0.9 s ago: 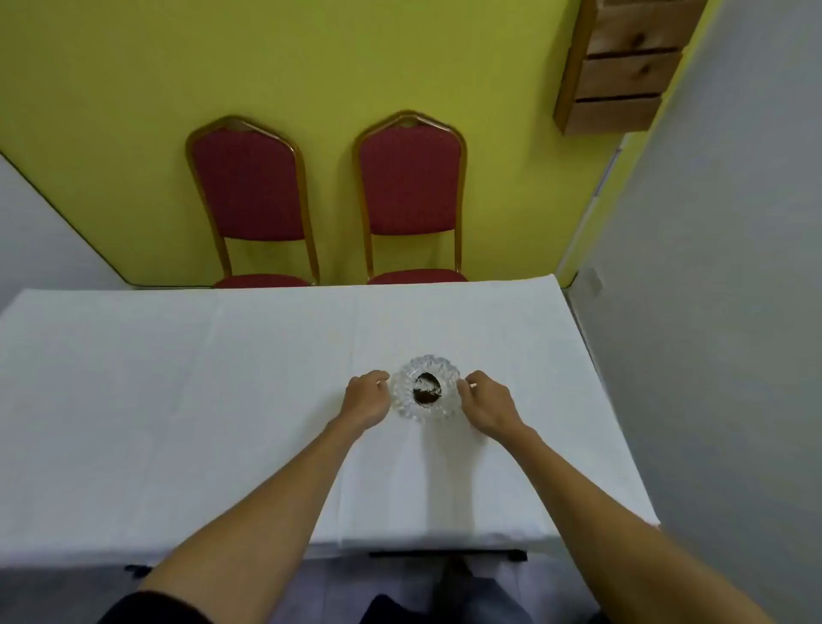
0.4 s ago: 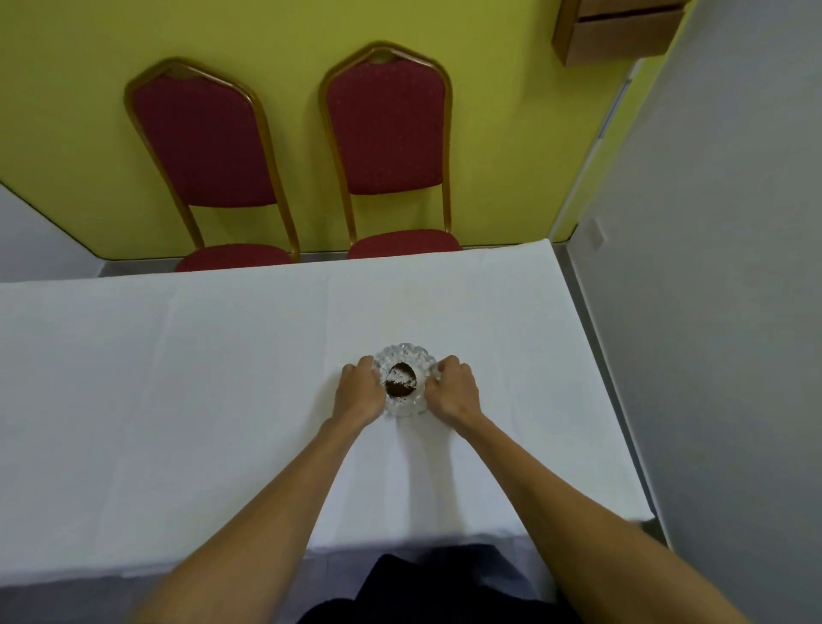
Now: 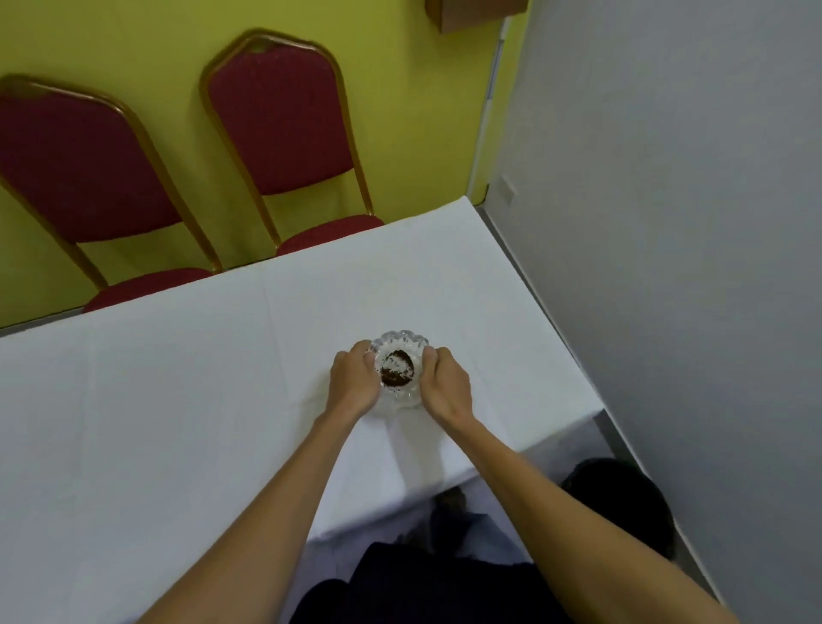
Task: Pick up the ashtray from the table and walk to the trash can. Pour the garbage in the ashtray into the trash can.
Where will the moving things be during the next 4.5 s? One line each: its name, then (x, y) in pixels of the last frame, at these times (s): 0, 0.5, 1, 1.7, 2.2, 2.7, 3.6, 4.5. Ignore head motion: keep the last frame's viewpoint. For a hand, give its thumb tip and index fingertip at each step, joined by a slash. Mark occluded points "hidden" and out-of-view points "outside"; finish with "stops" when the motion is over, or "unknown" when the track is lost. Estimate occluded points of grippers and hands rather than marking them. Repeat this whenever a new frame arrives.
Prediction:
clear glass ashtray: (398, 368) (611, 454) (748, 599) (612, 524) (600, 502) stops
left hand: (365, 352)/(371, 347) (588, 411)/(593, 410) (743, 551)/(734, 562) (615, 495)/(597, 503) (600, 476)/(588, 478) (599, 474)/(586, 487) (584, 481)/(586, 462) (589, 482)/(591, 466)
right hand: (431, 347)/(424, 369) (670, 463)/(642, 484) outside (644, 540)/(626, 535) (613, 516)/(622, 509) (601, 521)/(608, 517) (603, 507)/(596, 512) (607, 506)/(599, 511)

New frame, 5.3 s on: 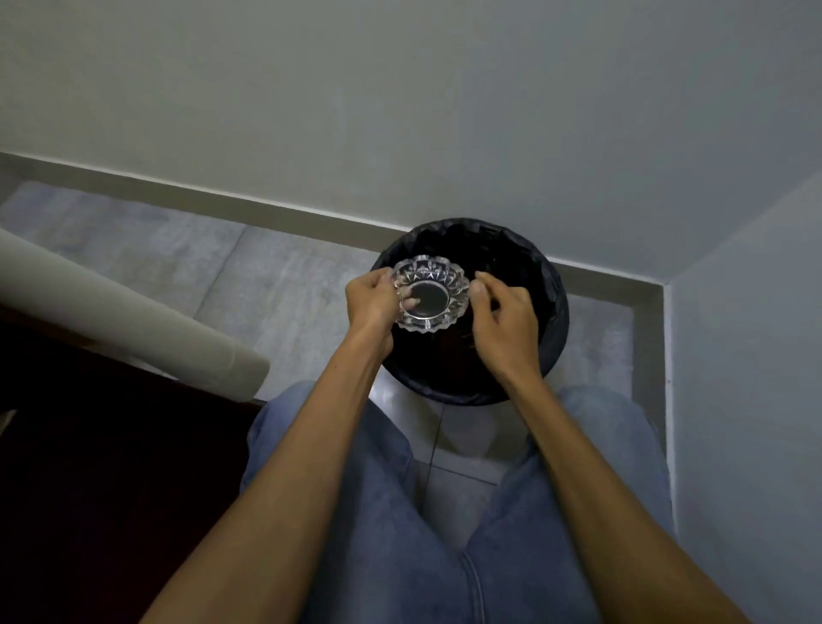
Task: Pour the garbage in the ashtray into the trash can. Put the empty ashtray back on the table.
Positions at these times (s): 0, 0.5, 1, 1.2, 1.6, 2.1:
clear glass ashtray: (429, 295) (408, 162) hidden hidden hidden hidden
left hand: (391, 281)/(401, 276) (297, 132)/(334, 131) unknown
right hand: (475, 283)/(475, 273) (545, 93)/(495, 172) unknown

